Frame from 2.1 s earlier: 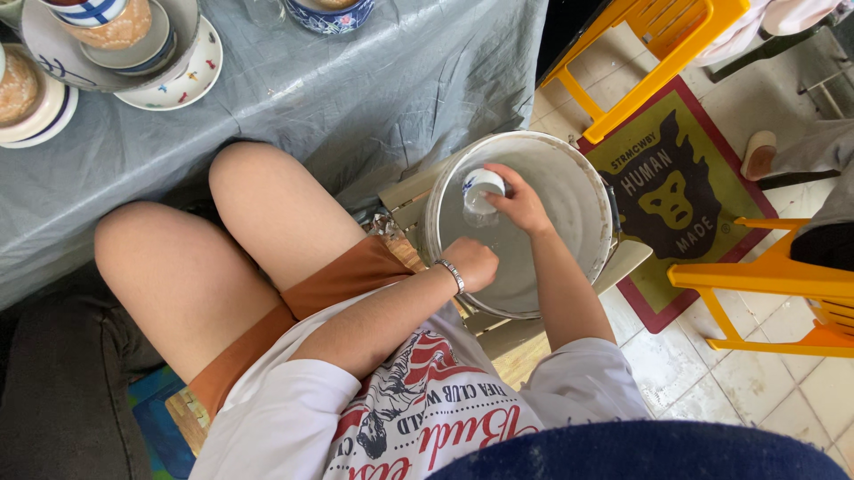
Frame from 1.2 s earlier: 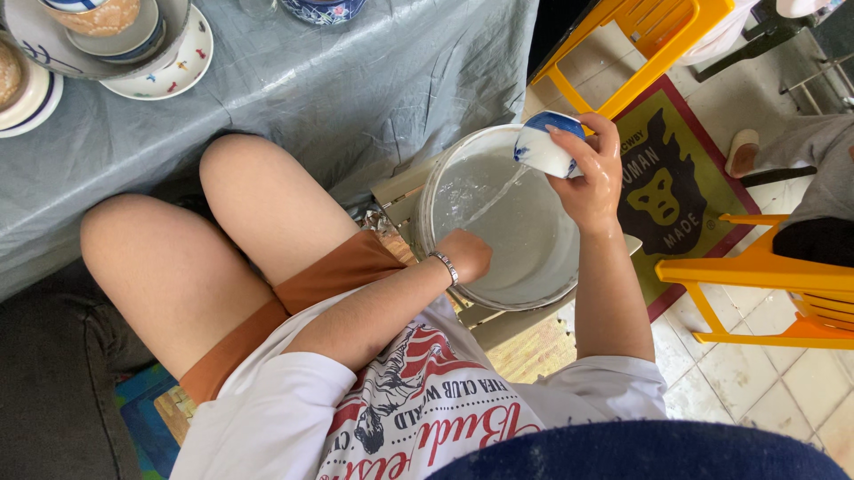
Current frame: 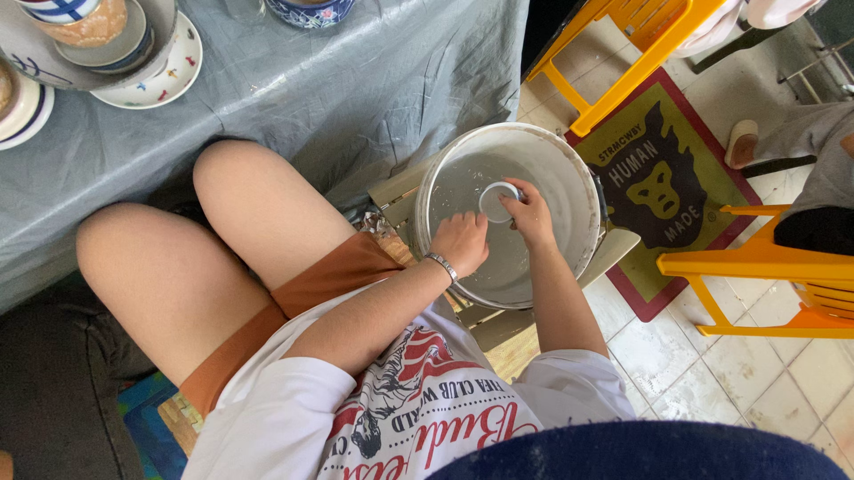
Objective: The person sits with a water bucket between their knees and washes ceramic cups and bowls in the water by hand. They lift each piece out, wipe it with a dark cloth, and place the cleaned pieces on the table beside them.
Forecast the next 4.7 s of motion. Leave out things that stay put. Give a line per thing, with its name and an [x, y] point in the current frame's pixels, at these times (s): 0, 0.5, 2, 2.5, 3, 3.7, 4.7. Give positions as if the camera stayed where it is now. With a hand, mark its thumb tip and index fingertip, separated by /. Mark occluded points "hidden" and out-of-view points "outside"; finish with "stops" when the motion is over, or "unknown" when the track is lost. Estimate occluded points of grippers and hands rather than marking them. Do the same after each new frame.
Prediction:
blue and white ceramic cup: [500, 201] [498, 228] [481, 243] [483, 240] [512, 202] [582, 175] [587, 226]
left hand: [483, 245]/[477, 222] [502, 253]/[503, 191] [467, 244]/[479, 223] [468, 243]/[479, 223] [492, 234]/[479, 178] [482, 255]/[474, 256] [478, 256]/[470, 258]
right hand: [501, 197]/[505, 179] [504, 214]/[489, 200] [542, 176]/[535, 179] [512, 216]/[521, 187] [540, 188]/[512, 183] [656, 170]/[590, 125] [615, 221]/[589, 180]

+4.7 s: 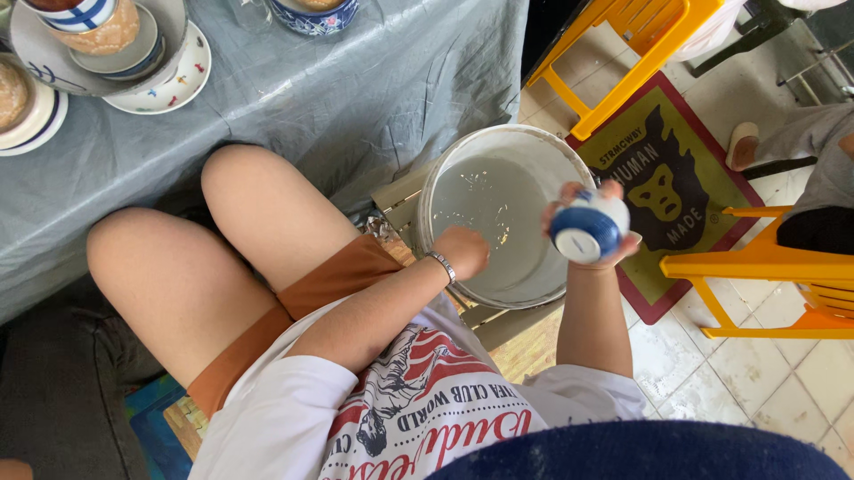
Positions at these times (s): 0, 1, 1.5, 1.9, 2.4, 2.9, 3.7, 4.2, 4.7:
blue and white ceramic cup: [588, 225] [522, 181] [488, 171] [475, 184] [418, 160] [404, 189] [403, 158] [435, 179] [417, 177]
dark maroon cloth: hidden hidden hidden outside outside outside [503, 72] [531, 214] [493, 233]
left hand: [480, 258]/[473, 260] [529, 219]/[522, 149] [504, 198]/[483, 132] [492, 216]/[470, 151] [425, 174]/[408, 141] [407, 197]/[399, 173] [400, 165]/[395, 147] [441, 189]/[425, 158] [420, 191]/[403, 156]
right hand: [616, 219]/[590, 180] [642, 192]/[592, 144] [525, 257]/[535, 206] [556, 207]/[536, 183] [436, 49]/[437, 24] outside outside [607, 196]/[573, 137] [551, 190]/[551, 186]

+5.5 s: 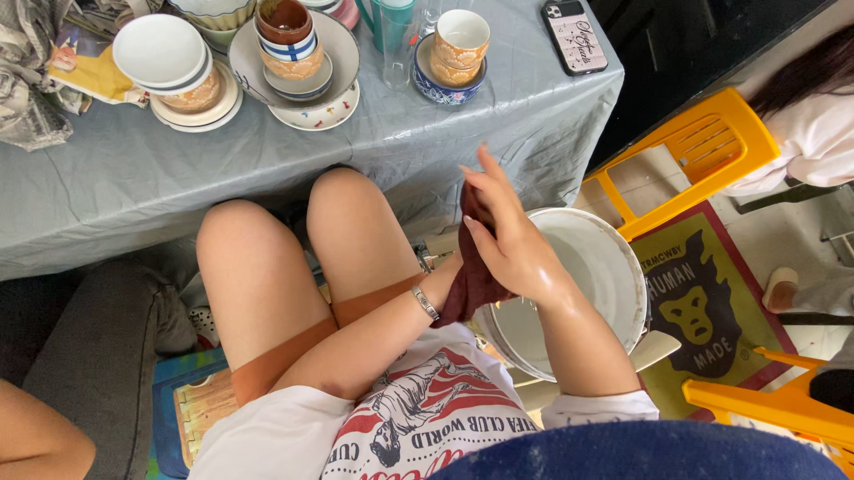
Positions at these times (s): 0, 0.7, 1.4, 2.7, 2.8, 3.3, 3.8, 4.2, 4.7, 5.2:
dark maroon cloth: [471, 260] [470, 249] [468, 261] [491, 252] [480, 256] [490, 242] [498, 265] [481, 254] [500, 280] [484, 268]
left hand: [508, 289]/[517, 251] [496, 248]/[500, 238] [492, 257]/[500, 238] [459, 229]/[492, 208] [450, 219]/[494, 210] [478, 240]/[486, 206] [506, 274]/[493, 208] [465, 225]/[478, 209] [492, 252]/[506, 233] [475, 250]/[481, 219]
right hand: [474, 227]/[464, 176] [466, 264]/[465, 247] [532, 231]/[535, 225] [524, 242]/[521, 209] [496, 250]/[527, 213] [459, 286]/[477, 260] [548, 257]/[513, 238] [463, 276]/[465, 240] [537, 255]/[506, 243] [491, 302]/[480, 236]

